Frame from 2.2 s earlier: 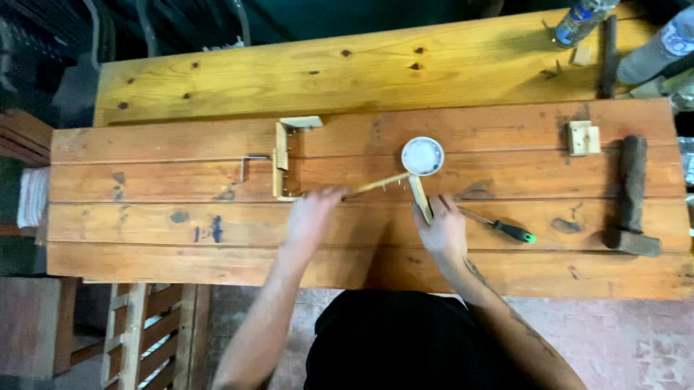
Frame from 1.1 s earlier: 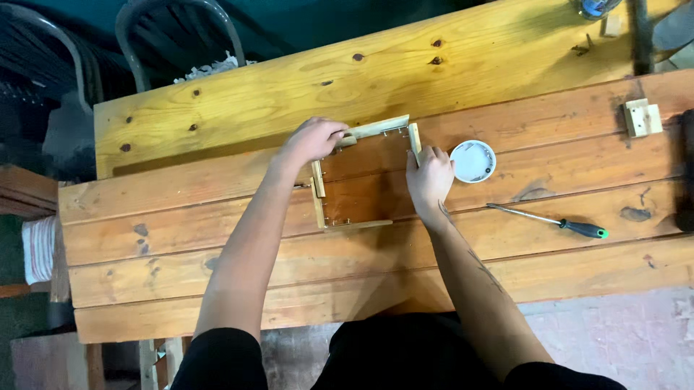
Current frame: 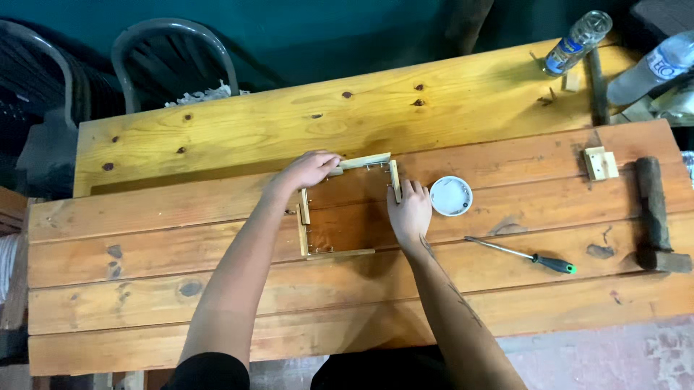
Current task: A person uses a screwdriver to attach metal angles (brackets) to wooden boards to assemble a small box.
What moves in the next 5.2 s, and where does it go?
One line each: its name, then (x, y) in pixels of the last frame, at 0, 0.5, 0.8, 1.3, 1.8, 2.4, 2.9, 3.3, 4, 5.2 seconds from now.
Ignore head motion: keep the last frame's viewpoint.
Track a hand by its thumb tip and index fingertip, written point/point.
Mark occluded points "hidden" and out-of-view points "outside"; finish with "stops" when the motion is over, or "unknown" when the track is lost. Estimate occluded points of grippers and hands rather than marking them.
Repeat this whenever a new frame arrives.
small wooden board: (595, 164) (595, 164) (595, 164) (595, 164) (599, 166) (466, 253) (441, 264) (440, 263) stops
metal angle bracket: (291, 211) (291, 211) (291, 211) (291, 211) (291, 211) (291, 211) (291, 211) (291, 211) (337, 238) (427, 260)
left hand: (337, 160)/(341, 161) (339, 157)/(342, 161) (341, 160)/(343, 164) (361, 154)/(363, 147) (525, 280)/(514, 282) (431, 284)/(436, 258) (415, 283)/(418, 282) (281, 256)/(272, 255) (340, 257)/(329, 258) (425, 265)/(419, 231)
right hand: (391, 191)/(401, 192) (391, 193)/(401, 188) (390, 194)/(402, 190) (490, 192)/(507, 185) (591, 184)/(606, 187) (467, 264)/(483, 255) (444, 273)/(446, 258) (309, 230)/(311, 222) (358, 231)/(352, 226) (440, 259)/(438, 254)

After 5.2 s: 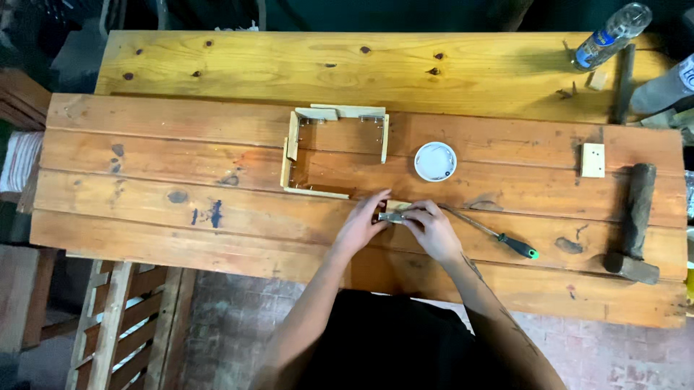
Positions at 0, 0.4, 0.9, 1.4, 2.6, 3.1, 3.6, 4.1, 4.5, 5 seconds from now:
metal angle bracket: (390, 217) (393, 216) (390, 213) (388, 213) (389, 213) (391, 213) (390, 213) (389, 204) (392, 199) (392, 197)
left hand: (390, 224)/(390, 189) (386, 223)/(381, 211) (385, 217)/(379, 208) (400, 234)/(393, 220) (399, 229)/(396, 219) (398, 230)/(395, 223) (400, 225)/(396, 224) (393, 225)/(395, 215) (394, 222)/(397, 208) (394, 217)/(395, 211)
right hand: (405, 222)/(405, 216) (405, 223)/(406, 217) (404, 221)/(405, 216) (403, 223)/(403, 216) (419, 164)/(418, 161) (409, 219)/(410, 217) (405, 215)/(405, 211) (399, 220)/(402, 214) (398, 215)/(403, 212) (411, 213)/(416, 207)

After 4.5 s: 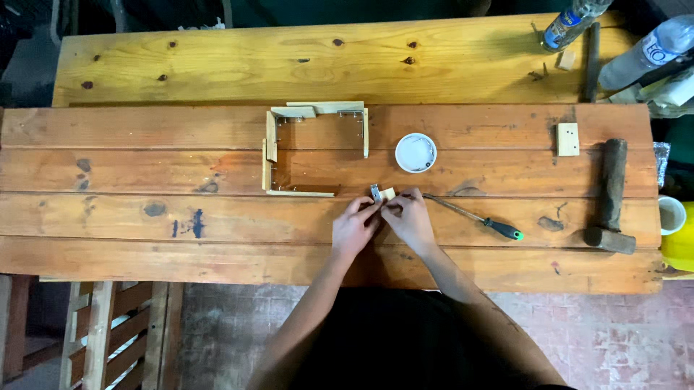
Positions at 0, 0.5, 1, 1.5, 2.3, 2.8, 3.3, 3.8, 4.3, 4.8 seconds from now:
screwdriver with black and green handle: (488, 222) (488, 222) (488, 220) (406, 200) (397, 196) (405, 196) (394, 203) (395, 197) (400, 194) hidden
right hand: (383, 209)/(388, 206) (396, 207)/(400, 200) (506, 236)/(513, 225) (407, 204)/(410, 194) (410, 215)/(391, 208) (385, 196)/(423, 199) (368, 201)/(407, 208) (374, 196)/(408, 204) (384, 192)/(414, 195) (389, 204)/(388, 186)

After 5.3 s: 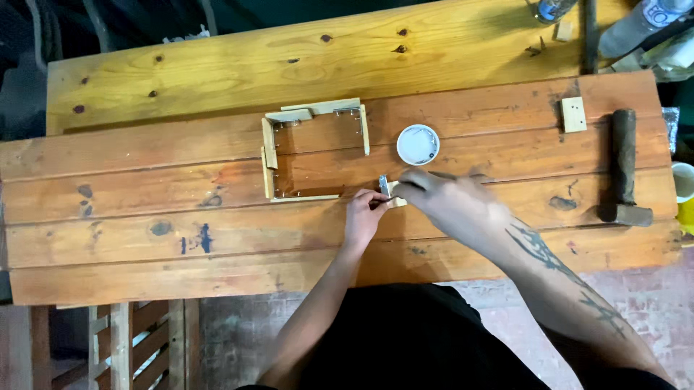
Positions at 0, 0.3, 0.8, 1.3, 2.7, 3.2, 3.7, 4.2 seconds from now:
screwdriver with black and green handle: hidden hidden (419, 196) (414, 196) (481, 199) stops
left hand: (389, 205)/(388, 199) (385, 207)/(386, 199) (389, 205)/(387, 199) (390, 204)/(385, 199) (401, 214)/(374, 169) (400, 213)/(381, 175) stops
right hand: (425, 204)/(416, 196) (383, 202)/(416, 199) (399, 196)/(435, 199) (393, 194)/(431, 197) (463, 174)/(462, 161) (429, 138)/(426, 136) (429, 138)/(429, 133) (408, 175)/(406, 172)

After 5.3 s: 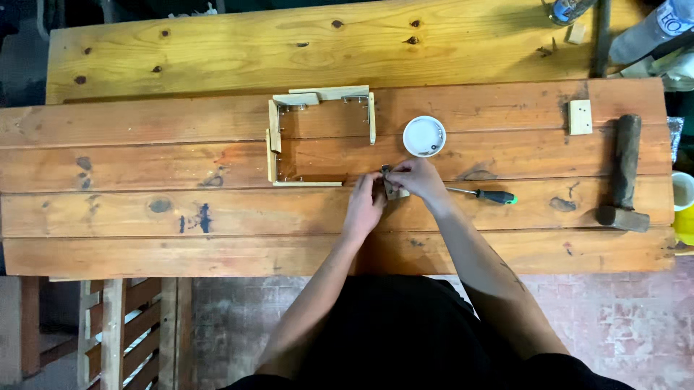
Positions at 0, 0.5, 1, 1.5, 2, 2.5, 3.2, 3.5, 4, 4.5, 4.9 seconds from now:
screwdriver with black and green handle: (479, 194) (479, 194) (491, 191) (423, 167) (414, 168) (409, 167) (393, 159) (408, 153) hidden hidden hidden
left hand: (382, 193)/(382, 176) (387, 179)/(386, 175) (388, 180)/(388, 178) (389, 181)/(387, 176) (391, 186)/(386, 177) (388, 181)/(385, 175) stops
right hand: (390, 179)/(389, 177) (426, 179)/(427, 170) (512, 200)/(517, 184) (427, 170)/(431, 155) (422, 168)/(419, 156) (408, 161)/(428, 171) (393, 165)/(391, 150) (393, 157)/(430, 160) (386, 155)/(406, 142) (409, 170)/(399, 162) (393, 176)/(396, 154)

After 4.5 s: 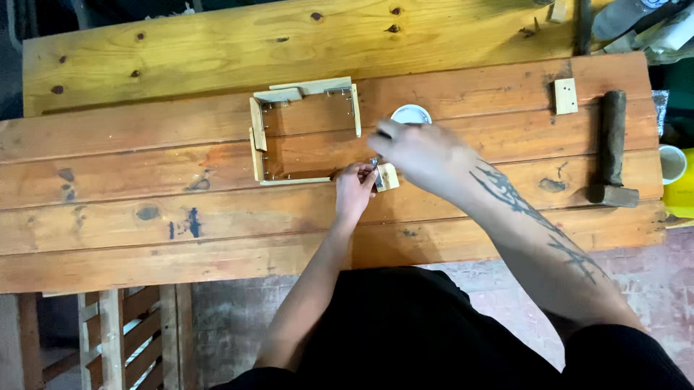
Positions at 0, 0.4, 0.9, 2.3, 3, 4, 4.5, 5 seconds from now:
small wooden board: (387, 177) (387, 181) (387, 179) (424, 228) (424, 228) (383, 196) (380, 191) (375, 183)
small wooden board with holes: (565, 95) (565, 95) (565, 95) (556, 95) (400, 185) stops
metal angle bracket: (376, 172) (378, 176) (376, 173) (429, 217) (429, 217) (399, 181) (394, 180) (388, 176)
screwdriver with black and green handle: hidden hidden (454, 151) (545, 168) stops
left hand: (376, 172)/(372, 169) (377, 172)/(371, 169) (375, 172)/(373, 166) (397, 201)/(405, 194) (386, 199)/(377, 175) (391, 216)/(380, 181) (389, 200)/(379, 168) (386, 192)/(375, 166)
right hand: (397, 160)/(386, 152) (381, 167)/(384, 144) (452, 152)/(469, 150) (548, 111)/(565, 114) (414, 198)/(409, 177) (417, 184)/(417, 175) (409, 180)/(410, 175) (404, 177)/(403, 175)

